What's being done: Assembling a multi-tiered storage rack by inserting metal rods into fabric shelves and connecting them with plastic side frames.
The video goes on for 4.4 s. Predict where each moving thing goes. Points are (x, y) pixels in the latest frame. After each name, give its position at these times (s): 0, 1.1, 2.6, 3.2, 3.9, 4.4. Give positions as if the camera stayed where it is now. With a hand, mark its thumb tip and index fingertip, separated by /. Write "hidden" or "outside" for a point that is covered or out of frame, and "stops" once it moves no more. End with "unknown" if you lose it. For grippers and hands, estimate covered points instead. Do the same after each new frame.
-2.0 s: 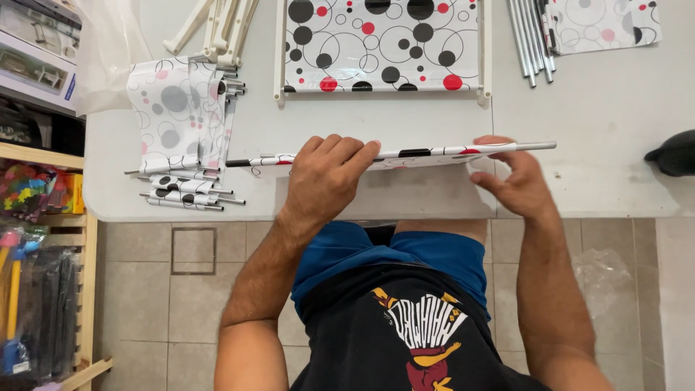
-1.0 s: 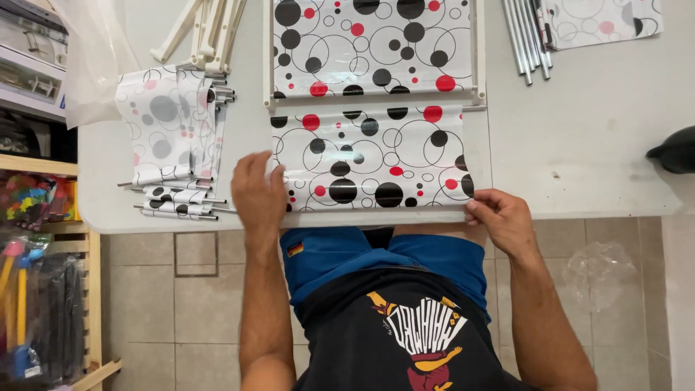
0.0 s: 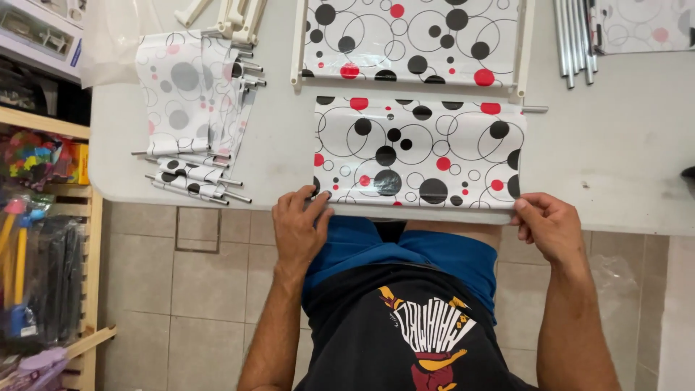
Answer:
dotted fabric shelf with rods inserted: (418, 153) (416, 157) (435, 151) (399, 160) stops
white plastic side frame: hidden outside (549, 164) (577, 206) (549, 182) (547, 183)
white plastic side frame: hidden outside (429, 32) stops
left hand: (330, 207)/(327, 194) (288, 22)/(268, 2) (478, 185)/(471, 170) (489, 112)/(489, 107) (502, 114)/(498, 115) (498, 114)/(498, 118)
right hand: (519, 202)/(515, 204) (516, 164)/(530, 163) (587, 179)/(578, 141) (587, 157)/(593, 128) (554, 132)/(549, 105) (553, 134)/(549, 109)

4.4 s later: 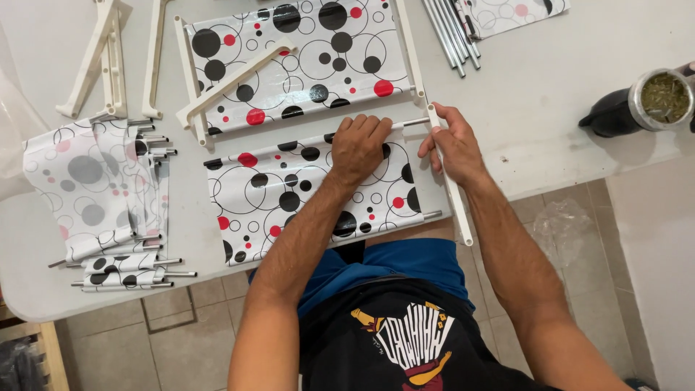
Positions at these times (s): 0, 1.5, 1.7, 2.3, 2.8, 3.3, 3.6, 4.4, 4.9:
dotted fabric shelf with rods inserted: (313, 195) (313, 191) (316, 193) (313, 193) (310, 187) (257, 171) (312, 93) (334, 90) (346, 105)
white plastic side frame: (450, 176) (446, 173) (447, 174) (447, 168) (443, 162) (442, 177) (338, 193) (335, 176) (314, 209)
left hand: (384, 126)/(387, 129) (442, 229)/(435, 226) (449, 231)/(447, 217) (445, 225)/(446, 216) (437, 230)/(445, 221) (348, 246)/(354, 239) (287, 198)/(282, 198) (283, 183)/(283, 184) (265, 187)/(266, 170)
right hand: (437, 130)/(428, 107) (459, 219)/(451, 201) (458, 211)/(444, 188) (458, 209)/(440, 195) (451, 211)/(439, 203) (420, 230)/(418, 223) (434, 168)/(467, 131) (392, 131)/(397, 135) (398, 150)/(407, 141)

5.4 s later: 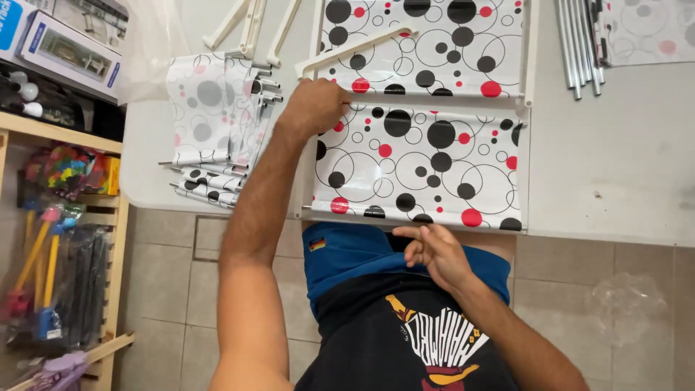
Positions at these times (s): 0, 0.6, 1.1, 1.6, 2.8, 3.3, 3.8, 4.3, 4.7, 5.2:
dotted fabric shelf with rods inserted: (417, 165) (418, 157) (418, 157) (425, 160) (411, 162) (503, 103) (486, 101) (480, 71) stops
white plastic side frame: (307, 163) (316, 153) (316, 153) (312, 135) (296, 169) (374, 171) (438, 136) (441, 131) stops
white plastic side frame: (356, 47) (425, 31) (620, 195) (566, 184) (571, 168) stops
left hand: (342, 111)/(343, 113) (368, 57)/(365, 54) (518, 206)/(515, 179) (344, 132)/(333, 116) (310, 163)/(306, 148) (379, 175)/(359, 155) (392, 124)/(391, 120) (388, 116)/(392, 112) stops
right hand: (424, 228)/(407, 227) (475, 236)/(466, 239) (608, 190)/(605, 173) (534, 193)/(535, 188) (586, 187)/(596, 188) (501, 179)/(525, 146) (519, 128)/(520, 119) (522, 120)/(523, 117) (519, 113)/(523, 112) (517, 113)/(521, 113)

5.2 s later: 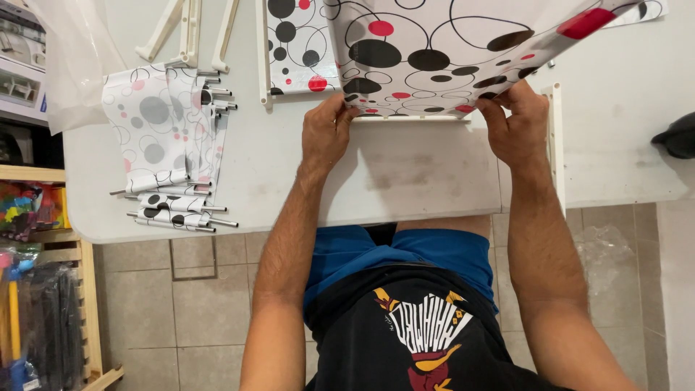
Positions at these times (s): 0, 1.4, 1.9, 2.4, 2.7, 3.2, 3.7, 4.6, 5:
dotted fabric shelf with rods inserted: (440, 52) (359, 165) (370, 174) (366, 166) (366, 168) (363, 165) (357, 155) (356, 157) (356, 149)
white plastic side frame: (413, 118) (260, 180) (263, 177) (256, 174) (259, 176) (252, 173) (255, 176) (249, 177) (246, 167)
white plastic side frame: (557, 144) (563, 153) (550, 159) (540, 166) (541, 165) (534, 163) (501, 139) (507, 158) (502, 159)
left hand: (353, 108)/(355, 104) (417, 113)/(416, 103) (446, 115)/(436, 115) (442, 110)/(433, 109) (442, 108)/(434, 111) (434, 103)/(432, 112) (422, 95)/(419, 91) (476, 204)/(475, 202) (477, 204)/(475, 197)
right hand: (483, 93)/(486, 92) (534, 132)/(553, 122) (520, 123)/(508, 97) (505, 121)/(506, 84) (506, 117)/(503, 83) (495, 115)/(498, 81) (471, 154)/(499, 117) (487, 175)/(479, 161) (489, 169)/(482, 159)

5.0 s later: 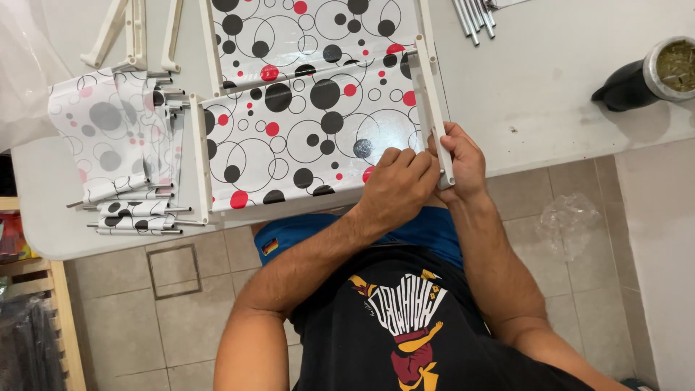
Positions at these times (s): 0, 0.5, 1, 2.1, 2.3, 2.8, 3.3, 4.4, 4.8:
dotted fabric shelf with rods inserted: (313, 133) (321, 127) (348, 161) (343, 124) (338, 130) (334, 134) (333, 130) (336, 83) (331, 89)
white plastic side frame: (201, 159) (208, 146) (238, 205) (197, 161) (191, 169) (190, 179) (197, 173) (182, 116) (187, 120)
white plastic side frame: (434, 112) (439, 109) (459, 124) (483, 67) (479, 96) (474, 119) (462, 111) (484, 30) (476, 45)
left hand: (431, 170)/(430, 165) (429, 173)/(431, 174) (227, 204)/(214, 198) (199, 161)/(209, 153) (152, 143)/(137, 99) (115, 123)/(135, 136) (131, 130)/(145, 143) (187, 154)/(223, 174) (194, 154)/(228, 174)
right hand: (444, 139)/(437, 130) (441, 146)/(439, 137) (464, 136)/(452, 123) (485, 97)/(472, 110) (508, 59)/(491, 26) (531, 7)/(511, 39) (514, 33)/(507, 50) (486, 73)/(467, 109) (473, 83)/(459, 114)

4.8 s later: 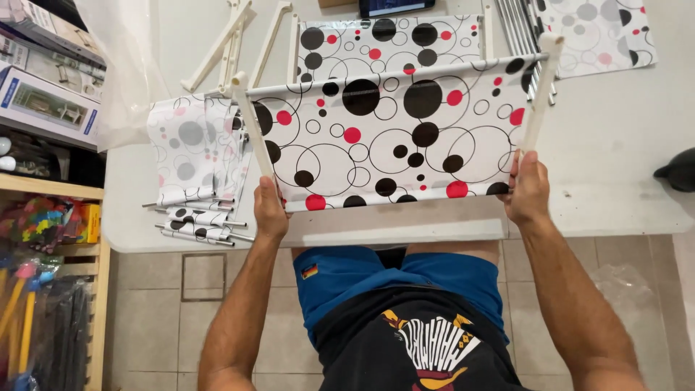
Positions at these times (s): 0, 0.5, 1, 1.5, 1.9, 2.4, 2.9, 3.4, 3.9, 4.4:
dotted fabric shelf with rods inserted: (391, 136) (388, 73) (395, 93) stops
white plastic side frame: (257, 147) (274, 72) (292, 95) stops
white plastic side frame: (536, 114) (504, 58) (482, 58) (506, 86) stops
dotted fabric sheet: (603, 33) (603, 33) (603, 33) (603, 33) (603, 33) (606, 11) (508, 26) (390, 193) (380, 217) (379, 212)
pair of metal rods: hidden hidden hidden hidden hidden hidden hidden (539, 66) (539, 66) (533, 39)
left hand: (260, 178)/(285, 199) (288, 117)/(277, 103) (296, 125)/(284, 107) (265, 82)/(251, 77) (299, 141)/(291, 127) (305, 199)/(299, 188) (378, 221)/(376, 209) (406, 237)/(409, 222) (394, 229)/(390, 203) (389, 228)/(385, 203)
right hand: (530, 147)/(512, 173) (497, 109)/(501, 98) (493, 126)/(504, 110) (547, 103)/(551, 98) (551, 68)/(567, 64) (581, 50)/(574, 56) (554, 114)/(540, 129) (456, 250)/(456, 251) (548, 94)/(542, 96) (522, 92)/(536, 94)

